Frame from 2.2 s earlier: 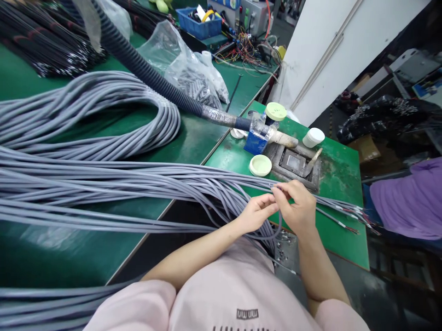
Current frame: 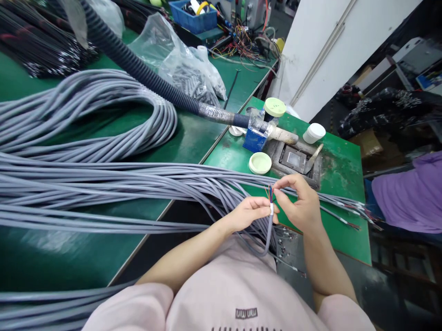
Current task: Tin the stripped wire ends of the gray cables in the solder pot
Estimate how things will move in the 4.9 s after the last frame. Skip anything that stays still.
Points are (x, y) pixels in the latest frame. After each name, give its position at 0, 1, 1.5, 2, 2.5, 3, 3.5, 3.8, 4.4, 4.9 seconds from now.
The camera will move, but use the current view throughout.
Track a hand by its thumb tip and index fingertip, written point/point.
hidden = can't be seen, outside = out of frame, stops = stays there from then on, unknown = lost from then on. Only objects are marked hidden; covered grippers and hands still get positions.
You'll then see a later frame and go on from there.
gray cable with stripped wire ends: (269, 230) (266, 217) (314, 164) (296, 151) (290, 152) (325, 145) (322, 147) (323, 148) (286, 235) (282, 237)
left hand: (272, 211)/(277, 214) (267, 190)/(272, 195) (237, 178)/(240, 172) (234, 177)/(237, 173) (234, 177)/(238, 173) (233, 177)/(235, 172) (233, 177)/(237, 173) (234, 177)/(238, 173) (278, 200)/(283, 209) (281, 207)/(282, 216)
right hand: (278, 190)/(278, 190) (271, 211)/(261, 207) (293, 156)/(288, 151) (268, 143)/(265, 146) (264, 144)/(263, 149) (308, 141)/(304, 143) (306, 142)/(304, 145) (307, 143)/(304, 146) (281, 227)/(275, 223) (288, 231)/(282, 223)

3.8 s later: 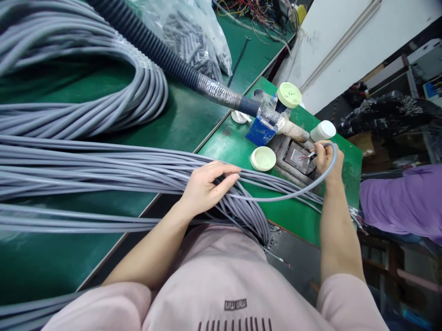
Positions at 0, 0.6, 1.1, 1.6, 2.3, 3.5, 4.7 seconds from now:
gray cable with stripped wire ends: (335, 153) (289, 249) (283, 248) (278, 250) (280, 251) (282, 243) (286, 242)
left hand: (237, 178)/(241, 172) (286, 211)/(287, 217) (287, 219)/(284, 225) (288, 221)/(281, 229) (289, 223)/(275, 217) (280, 212)/(273, 208) (284, 212)/(283, 210)
right hand: (318, 144)/(314, 146) (282, 236)/(279, 237) (287, 239)/(285, 233) (273, 233)/(274, 249) (278, 230)/(269, 242) (280, 225)/(270, 236) (289, 222)/(283, 241)

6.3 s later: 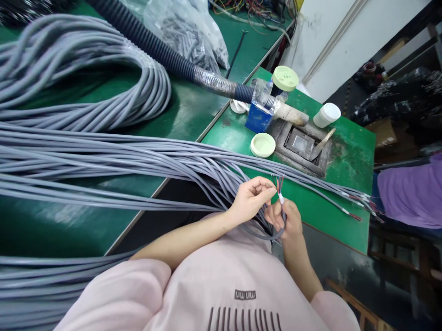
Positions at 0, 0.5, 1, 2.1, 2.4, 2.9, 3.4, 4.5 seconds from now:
gray cable with stripped wire ends: (284, 218) (285, 213) (291, 192) (309, 176) (308, 177) (312, 177) hidden hidden
left hand: (277, 190)/(275, 190) (282, 190)/(276, 191) (265, 180)/(259, 155) (256, 180)/(262, 167) (256, 180)/(262, 169) (255, 180)/(262, 168) (263, 179)/(266, 174) (256, 192)/(253, 189)
right hand: (286, 202)/(276, 214) (282, 188)/(278, 185) (283, 156)/(282, 160) (310, 143)/(314, 149) (308, 145)/(311, 151) (312, 144)/(315, 152) unknown

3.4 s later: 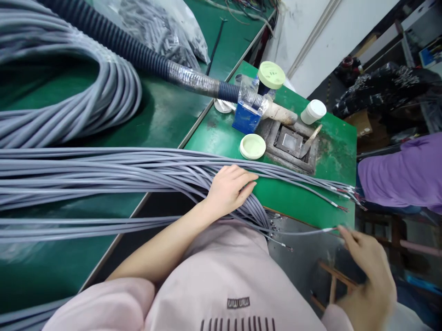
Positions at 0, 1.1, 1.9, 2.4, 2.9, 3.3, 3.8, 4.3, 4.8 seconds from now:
gray cable with stripped wire ends: hidden (338, 207) (274, 229) (272, 226) (279, 216) (289, 204) (285, 181) (305, 178) (307, 177)
left hand: (256, 184)/(259, 178) (250, 200)/(246, 197) (284, 217)/(279, 221) (268, 188)/(261, 188) (273, 194)/(268, 195) (253, 179)/(253, 169) (245, 177)/(248, 175) stops

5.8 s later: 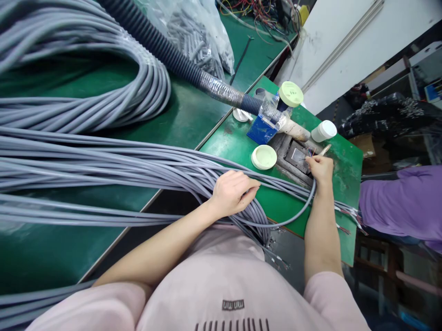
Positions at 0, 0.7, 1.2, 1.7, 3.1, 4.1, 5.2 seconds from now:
gray cable with stripped wire ends: (311, 195) (312, 203) (284, 224) stops
left hand: (256, 188)/(259, 187) (258, 189)/(260, 188) (280, 196)/(281, 193) (278, 193)/(280, 192) (266, 182)/(258, 191) (279, 202)/(273, 206) (294, 214)/(286, 212)
right hand: (307, 157)/(307, 162) (309, 166)/(308, 176) (280, 194)/(276, 199) (281, 207)/(272, 207) (282, 206)/(275, 207) (288, 207)/(281, 209) (295, 209)/(294, 201)

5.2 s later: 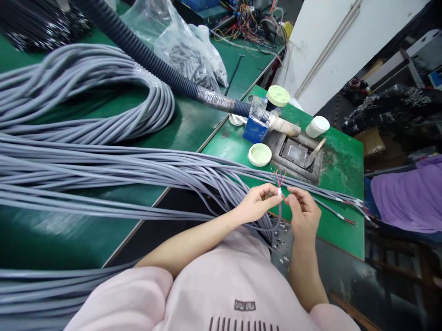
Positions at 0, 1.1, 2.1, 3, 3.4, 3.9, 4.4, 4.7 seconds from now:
gray cable with stripped wire ends: (280, 214) (273, 212) (305, 197) (297, 147) (294, 148) (313, 146) (328, 144) (324, 144)
left hand: (285, 198)/(280, 200) (275, 188)/(274, 191) (278, 187)/(280, 176) (229, 161)/(231, 157) stops
right hand: (289, 196)/(288, 190) (280, 204)/(272, 197) (294, 187)/(289, 178) (271, 137)/(271, 140) (268, 137)/(268, 140) unknown

